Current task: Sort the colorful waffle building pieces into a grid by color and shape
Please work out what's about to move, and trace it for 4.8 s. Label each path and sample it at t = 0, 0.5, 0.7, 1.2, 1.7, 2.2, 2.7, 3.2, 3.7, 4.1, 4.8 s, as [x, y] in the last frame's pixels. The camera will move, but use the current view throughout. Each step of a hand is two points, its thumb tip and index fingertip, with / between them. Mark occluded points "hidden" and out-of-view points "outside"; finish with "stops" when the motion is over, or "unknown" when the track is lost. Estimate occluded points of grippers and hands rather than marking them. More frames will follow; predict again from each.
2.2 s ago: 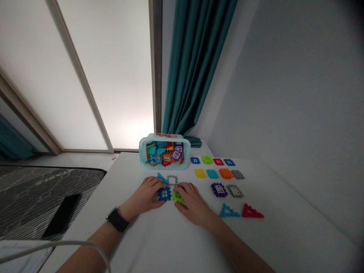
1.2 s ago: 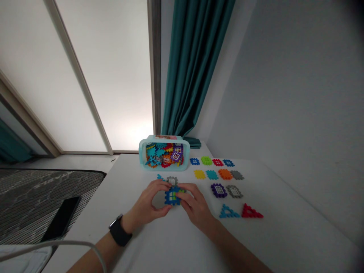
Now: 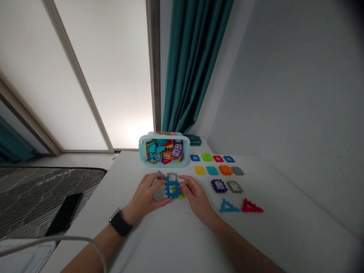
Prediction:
blue square waffle piece: [172, 190] [164, 182] [178, 196] [174, 194] [175, 194] [175, 190] [171, 185] [172, 185] [173, 185] [176, 183] [216, 168]
left hand: [169, 198]/[167, 183] [160, 190]/[160, 177] [173, 206]/[174, 189] [165, 192]/[168, 190] [170, 203]/[170, 188] [171, 203]/[170, 186] [165, 194]/[166, 180] [165, 193]/[166, 179] [166, 193]/[166, 178] [170, 191]/[171, 178] [200, 181]/[203, 169]
right hand: [181, 185]/[178, 179] [186, 182]/[183, 176] [179, 188]/[178, 190] [175, 193]/[174, 181] [176, 190]/[177, 189] [177, 189]/[178, 180] [179, 191]/[178, 181] [181, 193]/[175, 187] [181, 192]/[175, 186] [185, 189]/[179, 184] [223, 174]/[218, 169]

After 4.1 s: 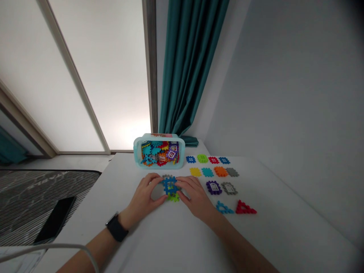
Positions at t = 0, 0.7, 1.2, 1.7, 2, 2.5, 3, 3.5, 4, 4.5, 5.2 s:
blue square waffle piece: [170, 186] [210, 170] [228, 160] [225, 160] stops
light blue triangle waffle piece: [157, 178] [157, 178] [157, 178] [157, 178] [157, 178] [157, 178] [157, 178] [157, 178] [157, 178] [157, 178] [152, 185]
left hand: [164, 194]/[165, 180] [195, 183]/[198, 171] [206, 176]/[209, 173] [202, 175]/[205, 171] [200, 174]/[204, 171] [199, 175]/[202, 172] [200, 175]/[202, 172] [200, 176]/[203, 173] [201, 177]/[203, 174] [160, 182]/[161, 184] [156, 190]/[154, 184]
right hand: [179, 191]/[173, 187] [218, 176]/[213, 171] [238, 164]/[234, 160] [232, 163]/[227, 159] [232, 163]/[226, 160] [231, 164]/[226, 160] [231, 164]/[226, 160] [233, 164]/[227, 160] [223, 165]/[217, 163] [190, 178]/[183, 176] [171, 198]/[164, 188]

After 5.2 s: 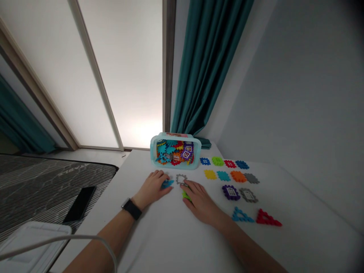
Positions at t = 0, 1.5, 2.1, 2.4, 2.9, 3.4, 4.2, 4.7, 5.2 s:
light blue triangle waffle piece: [167, 183] [182, 185] [182, 184] [182, 183] [183, 183] [183, 183] [183, 186] [184, 184] [184, 182]
left hand: [171, 188]/[169, 182] [180, 191]/[179, 185] [177, 189]/[176, 185] [176, 187]/[176, 184] [178, 190]/[177, 185] [177, 188]/[177, 185] [175, 184]/[176, 185] [176, 188]/[176, 187] [176, 187]/[176, 185]
right hand: [186, 198]/[179, 187] [191, 188]/[190, 191] [190, 188]/[189, 192] [191, 190]/[188, 186] [191, 191]/[188, 186] [192, 190]/[189, 186] [191, 187]/[190, 190] [193, 190]/[190, 191] [193, 187]/[189, 184]

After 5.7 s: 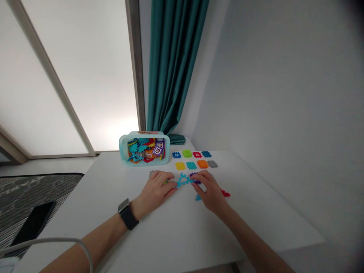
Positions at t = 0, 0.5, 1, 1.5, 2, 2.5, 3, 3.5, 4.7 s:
light blue triangle waffle piece: [184, 180] [204, 193] stops
gray waffle piece with white window: [152, 174] [152, 174] [152, 174] [152, 174] [152, 174] [152, 174] [152, 174] [152, 174] [149, 183]
left hand: [176, 189]/[176, 187] [200, 202]/[199, 201] [199, 203]/[198, 201] [197, 201]/[196, 198] [198, 200]/[194, 200] [196, 203]/[194, 198] [189, 196]/[187, 192] [148, 178]/[150, 179] [147, 191]/[147, 184]
right hand: [194, 183]/[190, 180] [215, 195]/[210, 193] [215, 197]/[211, 198] [213, 198]/[209, 199] [214, 198]/[209, 199] [243, 194]/[240, 189] [231, 191]/[227, 187] [179, 186]/[174, 182] [155, 194]/[149, 188]

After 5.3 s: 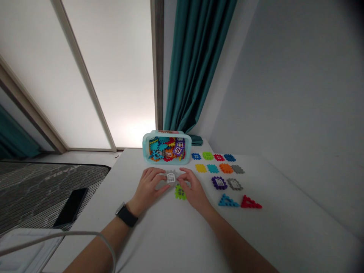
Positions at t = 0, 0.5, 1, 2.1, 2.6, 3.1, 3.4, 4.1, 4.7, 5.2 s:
gray waffle piece with white window: [171, 177] [174, 180] [174, 181] [172, 178] [172, 181] [173, 182] [173, 182] [173, 181] [174, 181] [195, 180]
left hand: [168, 185]/[166, 182] [170, 188]/[169, 186] [171, 189]/[171, 184] [169, 186]/[168, 180] [170, 187]/[169, 182] [169, 181]/[170, 185] [169, 181]/[170, 182] [170, 184]/[170, 178] [171, 190]/[169, 176] [181, 189]/[185, 178]
right hand: [180, 179]/[179, 170] [178, 181]/[178, 172] [177, 182]/[177, 174] [181, 185]/[174, 178] [179, 185]/[175, 182] [179, 179]/[178, 186] [179, 179]/[179, 185] [181, 185]/[176, 185] [179, 189]/[177, 182] [201, 188]/[199, 182]

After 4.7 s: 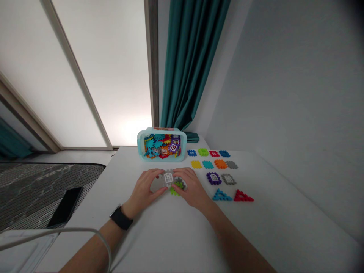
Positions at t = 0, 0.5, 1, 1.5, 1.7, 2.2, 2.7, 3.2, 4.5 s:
gray waffle piece with white window: [168, 177] [189, 176] [229, 175] [228, 178] stops
lime green square waffle piece: [176, 188] [176, 188] [176, 188] [176, 188] [176, 188] hidden hidden hidden [167, 183]
left hand: [165, 187]/[164, 172] [176, 185]/[179, 174] [205, 184]/[206, 184] [208, 184]/[208, 185] [209, 185]/[208, 185] [210, 186]/[208, 185] [209, 186]/[209, 185] [206, 187]/[204, 186] [165, 192]/[166, 179]
right hand: [173, 185]/[171, 178] [195, 184]/[193, 178] [234, 181]/[232, 176] [234, 183]/[231, 178] [235, 184]/[231, 179] [234, 184]/[230, 180] [238, 183]/[233, 180] [236, 181]/[230, 178] [173, 190]/[169, 182]

